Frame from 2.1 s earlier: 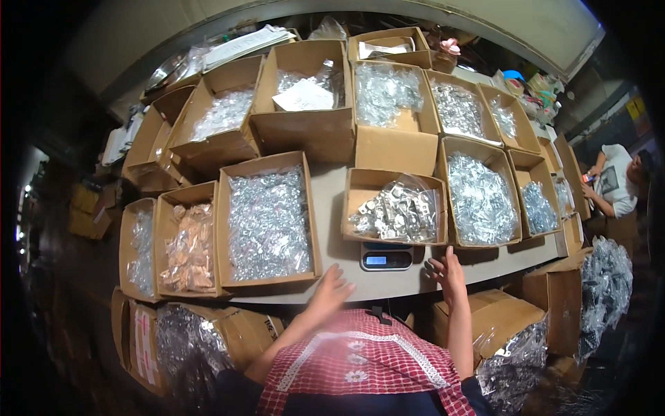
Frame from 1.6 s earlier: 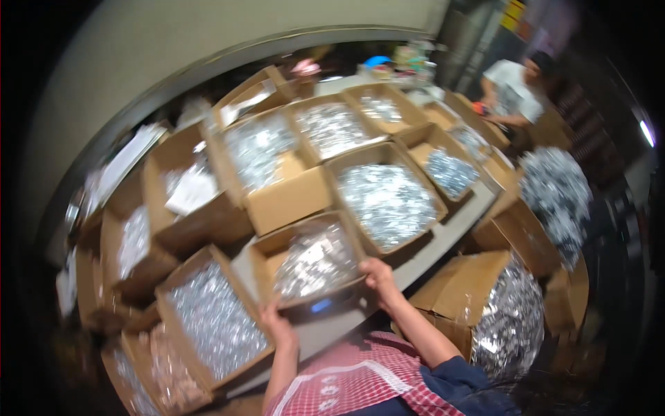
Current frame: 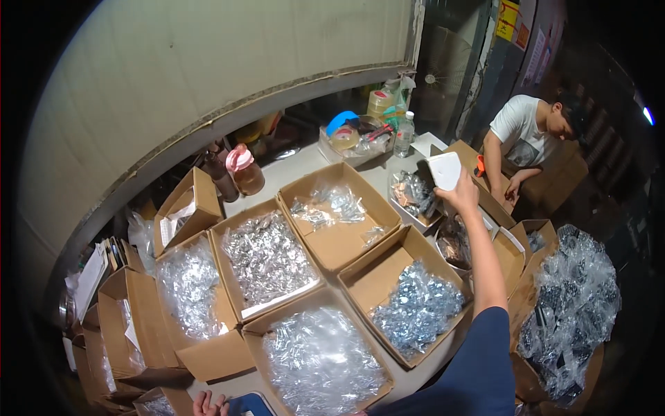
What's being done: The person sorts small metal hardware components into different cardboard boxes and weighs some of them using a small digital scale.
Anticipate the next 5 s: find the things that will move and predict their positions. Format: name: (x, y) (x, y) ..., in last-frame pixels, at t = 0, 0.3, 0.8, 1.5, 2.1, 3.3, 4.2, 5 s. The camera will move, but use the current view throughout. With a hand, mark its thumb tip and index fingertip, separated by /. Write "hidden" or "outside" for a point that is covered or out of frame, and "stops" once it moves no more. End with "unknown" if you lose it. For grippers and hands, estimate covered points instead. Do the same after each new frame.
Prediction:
shallow cardboard tray with white outside: (441, 173) (439, 162) (343, 252) (241, 412) stops
small clear bags of metal parts: hidden hidden hidden hidden hidden (94, 329) (120, 291) outside
left hand: (205, 406)/(201, 391) (197, 404)/(203, 392) outside/(211, 403) outside (102, 410)/(95, 406) (102, 327)/(103, 323) (127, 278)/(129, 281) (240, 412)/(253, 400)
right hand: (439, 191)/(463, 167) (445, 190)/(463, 156) (431, 259)/(413, 235) (287, 395)/(265, 368) (354, 366)/(355, 357) (330, 389)/(329, 379) (313, 399)/(311, 394) (300, 398)/(296, 394)

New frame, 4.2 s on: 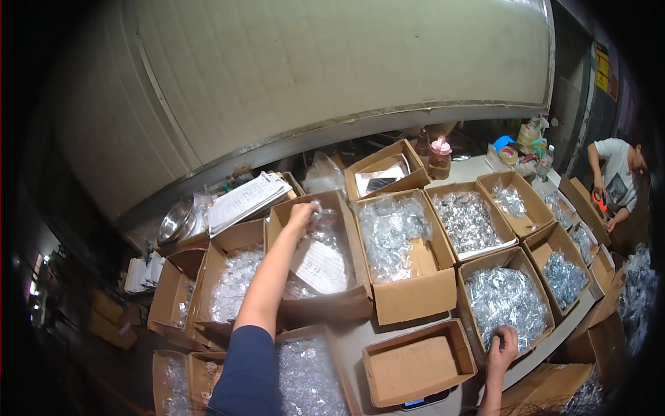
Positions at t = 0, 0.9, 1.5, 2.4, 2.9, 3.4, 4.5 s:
small clear bags of metal parts: (317, 211) (419, 375) (432, 368) hidden hidden hidden hidden
bunch of small bags of silver hardware: hidden hidden (396, 210) (434, 237) (480, 235) (476, 245) (532, 267)
small bag of screws: hidden hidden hidden hidden hidden (520, 230) (537, 258)
left hand: (317, 206)/(318, 211) (422, 357)/(436, 346) (402, 220)/(389, 207) (416, 241)/(419, 237) (468, 229)/(468, 238) (466, 245)/(469, 244) (525, 275)/(522, 269)
right hand: (500, 339)/(499, 333) (489, 338)/(487, 334) (519, 314)/(517, 304) (467, 238)/(464, 235) (479, 216)/(471, 218) (523, 226)/(523, 223) (572, 285)/(550, 253)

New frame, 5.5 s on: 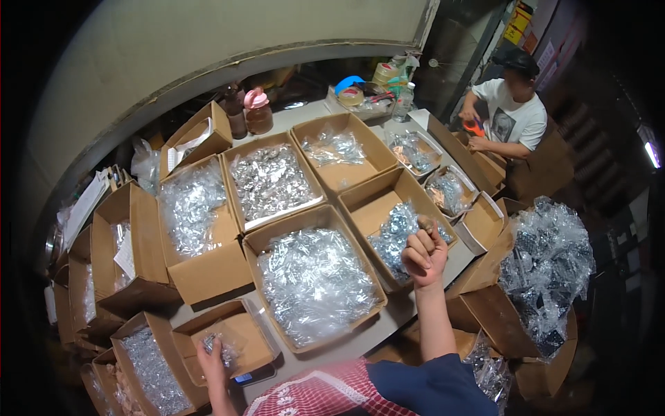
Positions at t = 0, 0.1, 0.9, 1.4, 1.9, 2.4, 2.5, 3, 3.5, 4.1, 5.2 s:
small bag of bluish screws: hidden hidden (388, 230) (257, 334) (220, 353) (212, 362) stops
small bag of silver fasteners: hidden hidden hidden hidden hidden (142, 340) (147, 337) (148, 328) (144, 338) hidden hidden
small clear bags with copper-colored parts: hidden hidden hidden hidden hidden hidden hidden hidden hidden (118, 362) (115, 391)
left hand: (216, 340)/(213, 336) (221, 340)/(217, 336) (217, 343)/(214, 334) (226, 321)/(256, 316) (207, 353)/(205, 342) (156, 345)/(147, 337) (153, 341)/(150, 338) (166, 341)/(155, 330) (150, 340)/(149, 339) (124, 353)/(119, 353) (113, 385)/(112, 389)
right hand: (437, 222)/(431, 223) (436, 221)/(429, 226) (391, 246)/(389, 233) (315, 288)/(310, 257) (302, 281)/(305, 268) (309, 299)/(307, 290) (317, 298)/(314, 292) (341, 274)/(338, 266) (347, 272)/(344, 264) (340, 276)/(338, 268) (352, 266)/(353, 258)

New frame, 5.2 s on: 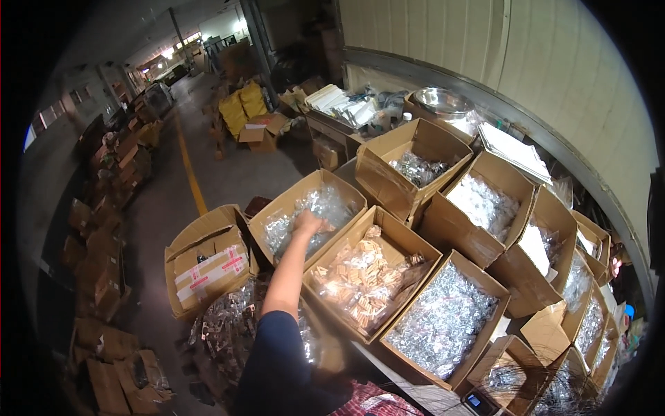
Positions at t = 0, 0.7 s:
small clear bags with copper-colored parts: (317, 224) (371, 213)
left hand: (327, 222)/(314, 218) (356, 209)/(355, 213)

